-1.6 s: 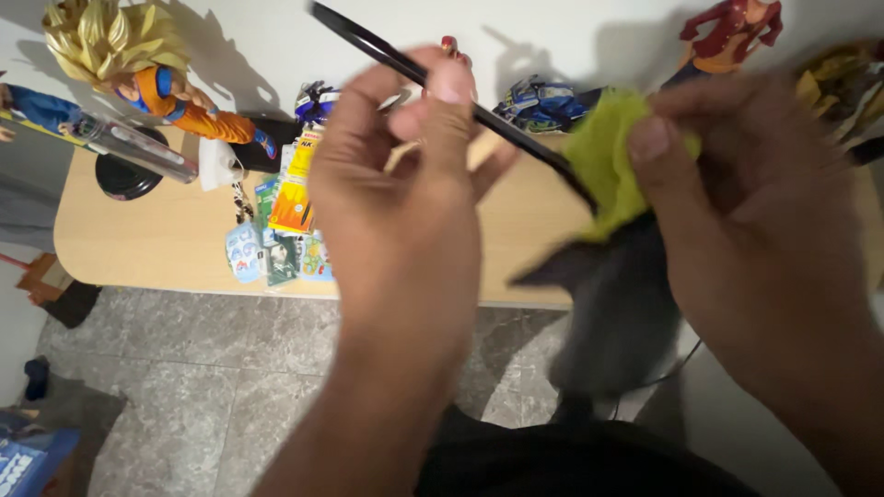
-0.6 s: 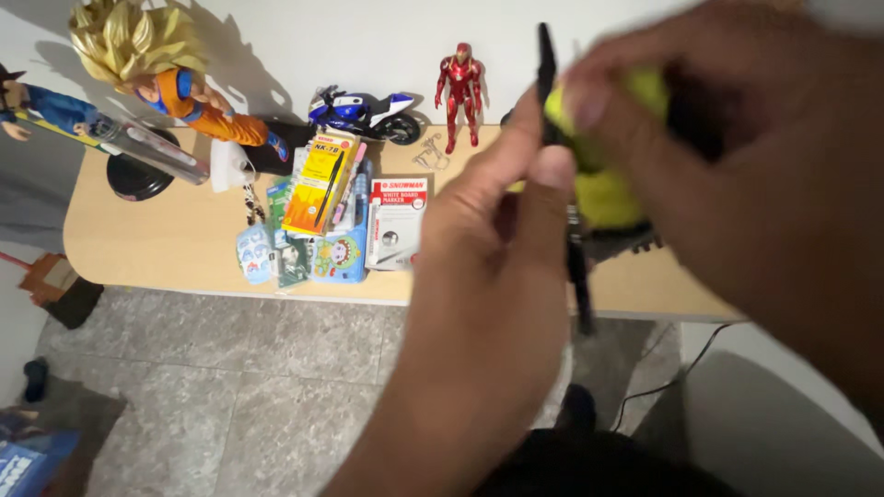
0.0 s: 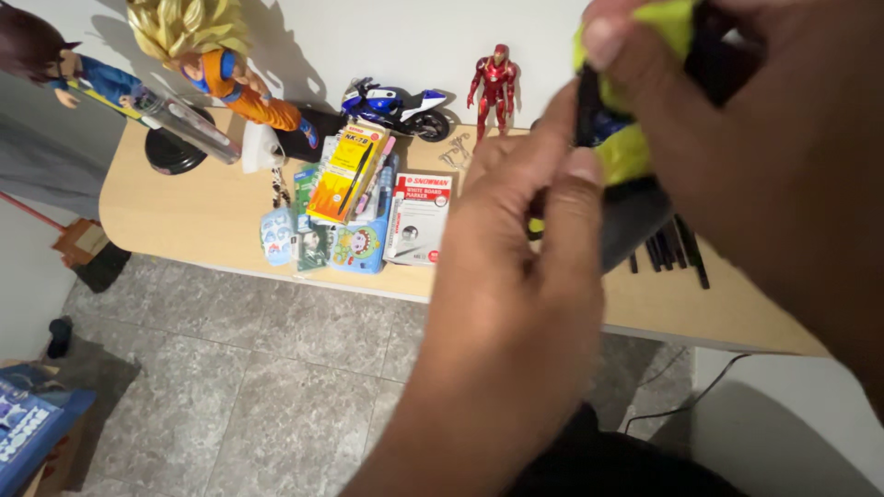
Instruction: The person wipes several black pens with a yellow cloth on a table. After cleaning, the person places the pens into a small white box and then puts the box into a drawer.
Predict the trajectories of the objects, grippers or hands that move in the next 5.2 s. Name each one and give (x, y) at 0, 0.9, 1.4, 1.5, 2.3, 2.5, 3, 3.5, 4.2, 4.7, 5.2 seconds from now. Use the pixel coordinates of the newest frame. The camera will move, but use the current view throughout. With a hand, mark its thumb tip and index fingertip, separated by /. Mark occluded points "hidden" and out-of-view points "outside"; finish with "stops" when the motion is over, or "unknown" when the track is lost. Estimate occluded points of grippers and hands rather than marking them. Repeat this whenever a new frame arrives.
yellow and grey cloth: (633, 138) (668, 183) (629, 227) (599, 226) (555, 220) (545, 181) (495, 233) stops
yellow and white pen box: (347, 173) (347, 173) (347, 173) (347, 173) (347, 173) (347, 173) (347, 173) (373, 158) (540, 222) (611, 227) (609, 237)
black pen: (586, 138) (604, 178) (560, 220) (538, 223) (454, 213) (453, 195) (489, 205) (509, 223) (597, 137) (704, 104) (728, 124)
left hand: (574, 168)/(584, 107) (619, 199)/(623, 140) (583, 228)/(576, 202) (570, 223)/(572, 198) (458, 228)/(454, 209) (458, 215)/(455, 200) (493, 216)/(474, 203) (388, 195)/(351, 154) (532, 294)/(540, 151) (589, 303)/(599, 144) (593, 303)/(577, 172)
right hand: (588, 35)/(592, 37) (614, 98)/(610, 93) (569, 149)/(567, 136) (528, 169)/(536, 162) (548, 171)/(555, 141) (547, 125)/(555, 80) (497, 188)/(498, 192) (531, 185)/(537, 180) (672, 75)/(663, 72) (818, 64)/(763, 78) (826, 62)/(803, 41)

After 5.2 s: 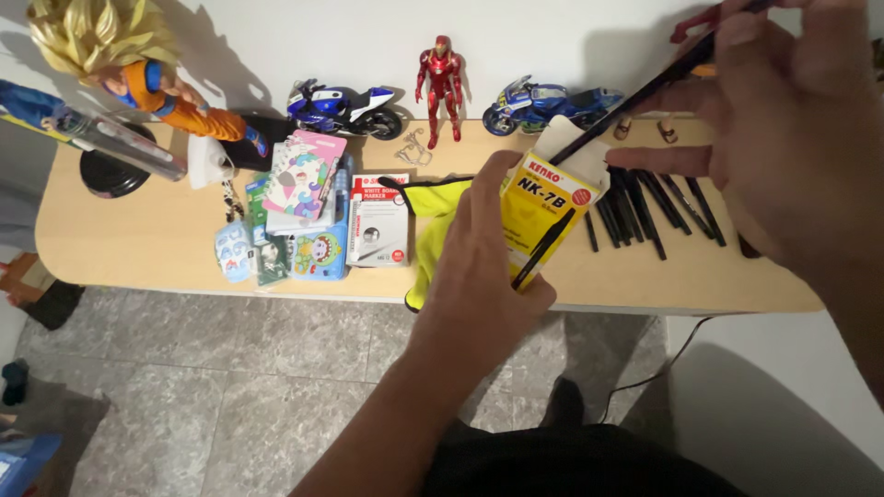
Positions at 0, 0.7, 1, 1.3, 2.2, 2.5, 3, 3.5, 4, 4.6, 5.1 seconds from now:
yellow and white pen box: (543, 214) (596, 206) (555, 200) (532, 186) (564, 250) (593, 258) (598, 263) (585, 254) (583, 251) (536, 234) (571, 207)
black pen: hidden hidden hidden hidden (638, 154) (723, 134) (679, 130) (648, 152) (619, 184) hidden hidden
left hand: (545, 282)/(511, 151) (595, 268)/(563, 139) (579, 250)/(507, 140) (552, 211)/(506, 172) (559, 259)/(540, 234) (588, 266)/(566, 234) (596, 269)/(576, 238) (581, 261)/(551, 224) (581, 253)/(560, 222) (539, 242)/(511, 213) (568, 226)/(535, 199)
right hand: (731, 14)/outside (596, 120)/(621, 114) (667, 129)/(658, 132) (674, 250)/(689, 235) (643, 224)/(641, 200) (670, 193)/(661, 185) (621, 214)/(630, 197) (607, 187)/(624, 197) (603, 194)/(606, 173) (649, 239)/(667, 229) (646, 248)/(660, 237)

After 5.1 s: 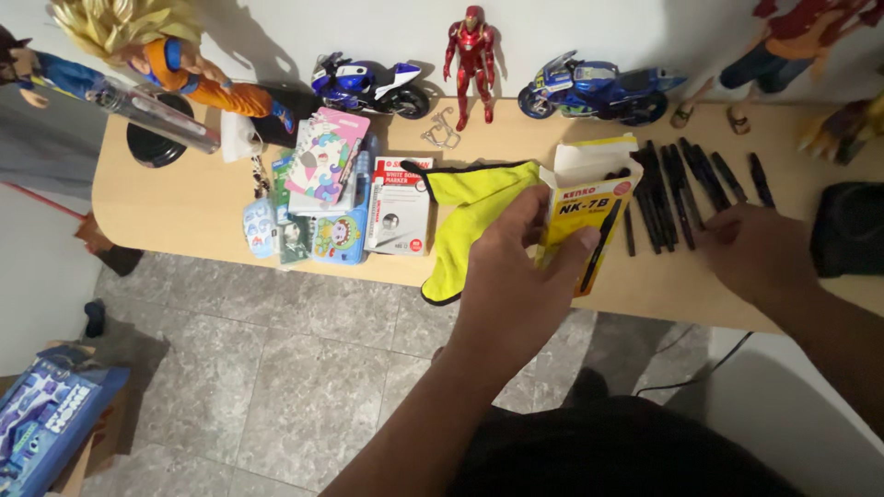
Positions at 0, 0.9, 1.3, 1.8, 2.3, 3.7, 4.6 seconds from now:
yellow and white pen box: (586, 228) (662, 226) (639, 256) (631, 261) (654, 275) (642, 203) (635, 192)
black pen: (682, 193) outside (786, 107) hidden hidden hidden hidden
left hand: (593, 233)/(559, 196) (679, 227)/(651, 192) (655, 261)/(629, 216) (646, 258)/(620, 207) (654, 276)/(644, 143) (645, 215)/(616, 134) (646, 211)/(592, 143)
right hand: (698, 240)/(717, 227) (848, 151)/(831, 135) (698, 206)/(717, 176) (680, 175)/(695, 143) (721, 144)/(728, 113) (606, 208)/(697, 105) (590, 219)/(672, 114)

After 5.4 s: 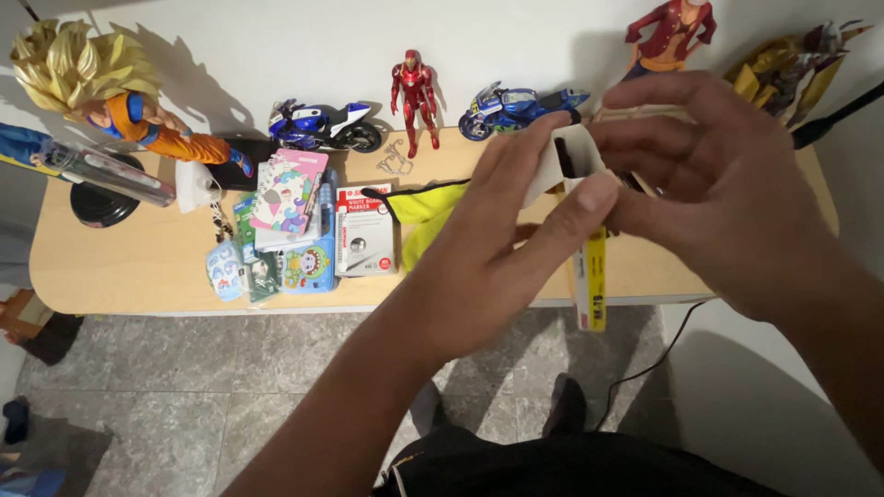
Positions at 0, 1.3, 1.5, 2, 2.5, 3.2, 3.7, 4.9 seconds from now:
yellow and white pen box: (583, 214) (552, 180) (577, 164) (579, 181) (604, 202) (684, 213) (616, 221) (630, 157)
black pen: hidden hidden hidden (614, 197) (732, 89) (807, 105) (640, 175) hidden
left hand: (592, 189)/(568, 121) (584, 202)/(526, 140) (614, 195)/(539, 123) (614, 221)/(548, 146) (635, 235)/(584, 153) (712, 247)/(675, 150) (640, 259)/(613, 161) (665, 190)/(633, 90)
right hand: (594, 201)/(606, 107) (609, 203)/(619, 193) (619, 223)/(635, 213) (626, 234)/(632, 219) (691, 155)/(747, 71) (725, 174)/(839, 41) (646, 185)/(652, 150) (648, 112)/(659, 102)

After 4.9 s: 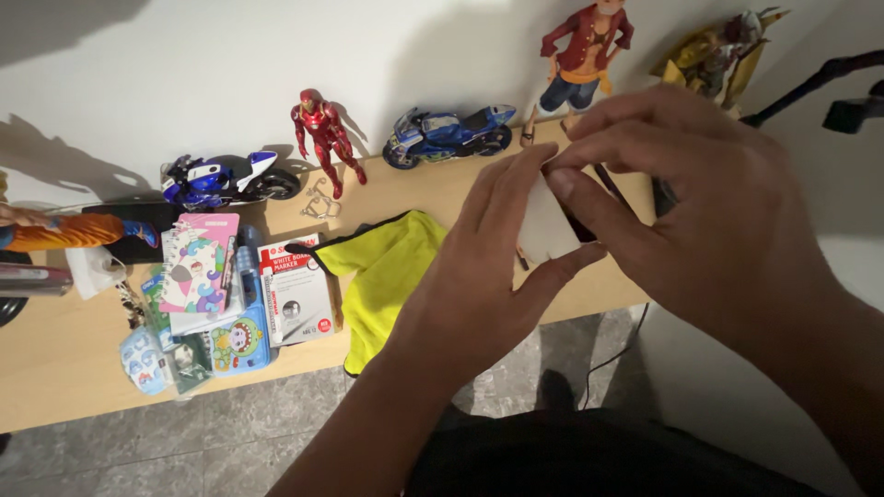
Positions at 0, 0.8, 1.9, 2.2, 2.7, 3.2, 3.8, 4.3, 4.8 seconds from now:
yellow and white pen box: (555, 221) (488, 230) (566, 232) (562, 245) (484, 254) (490, 255) (490, 262) (531, 304) (576, 314)
black pen: hidden hidden hidden hidden hidden hidden (583, 188) (665, 189) (630, 276)
left hand: (599, 255)/(546, 144) (533, 275)/(458, 190) (618, 265)/(554, 157) (615, 277)/(552, 177) (531, 289)/(455, 207) (539, 298)/(458, 199) (539, 306)/(464, 211) (575, 353)/(530, 244) (624, 372)/(592, 224)
right hand: (564, 176)/(575, 160) (568, 246)/(575, 209) (592, 183)/(590, 143) (592, 200)/(588, 183) (574, 244)/(587, 231) (584, 241)/(578, 222) (587, 245)/(603, 184) (623, 262)/(621, 214) (625, 294)/(625, 243)

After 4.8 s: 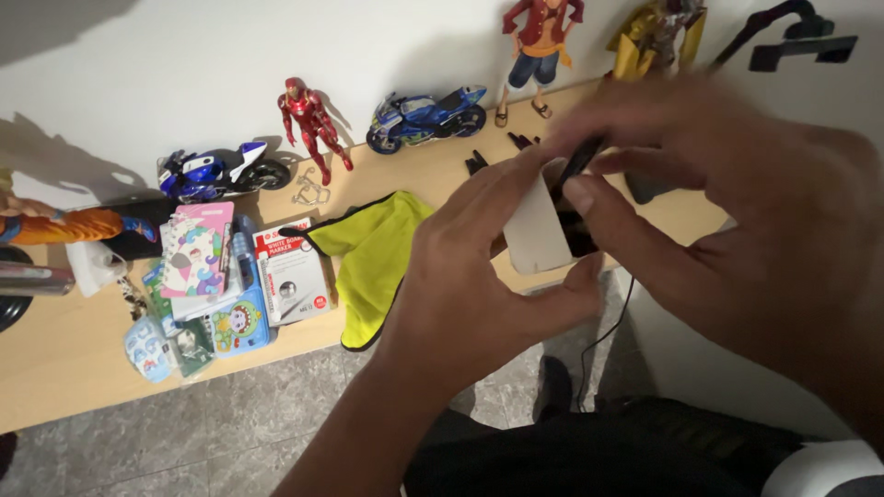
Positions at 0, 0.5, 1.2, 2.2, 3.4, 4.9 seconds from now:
yellow and white pen box: (546, 225) (521, 224) (506, 240) (468, 153) (451, 220) (523, 204)
black pen: hidden hidden hidden hidden (465, 185) (572, 96)
left hand: (590, 271)/(554, 144) (567, 272)/(515, 158) (535, 280)/(508, 179) (500, 148)/(449, 81) (500, 251)/(447, 179) (580, 235)/(526, 141)
right hand: (579, 182)/(573, 131) (557, 223)/(551, 191) (577, 250)/(542, 244) (510, 188)/(502, 68) (548, 213)/(558, 207) (525, 172)/(541, 32)

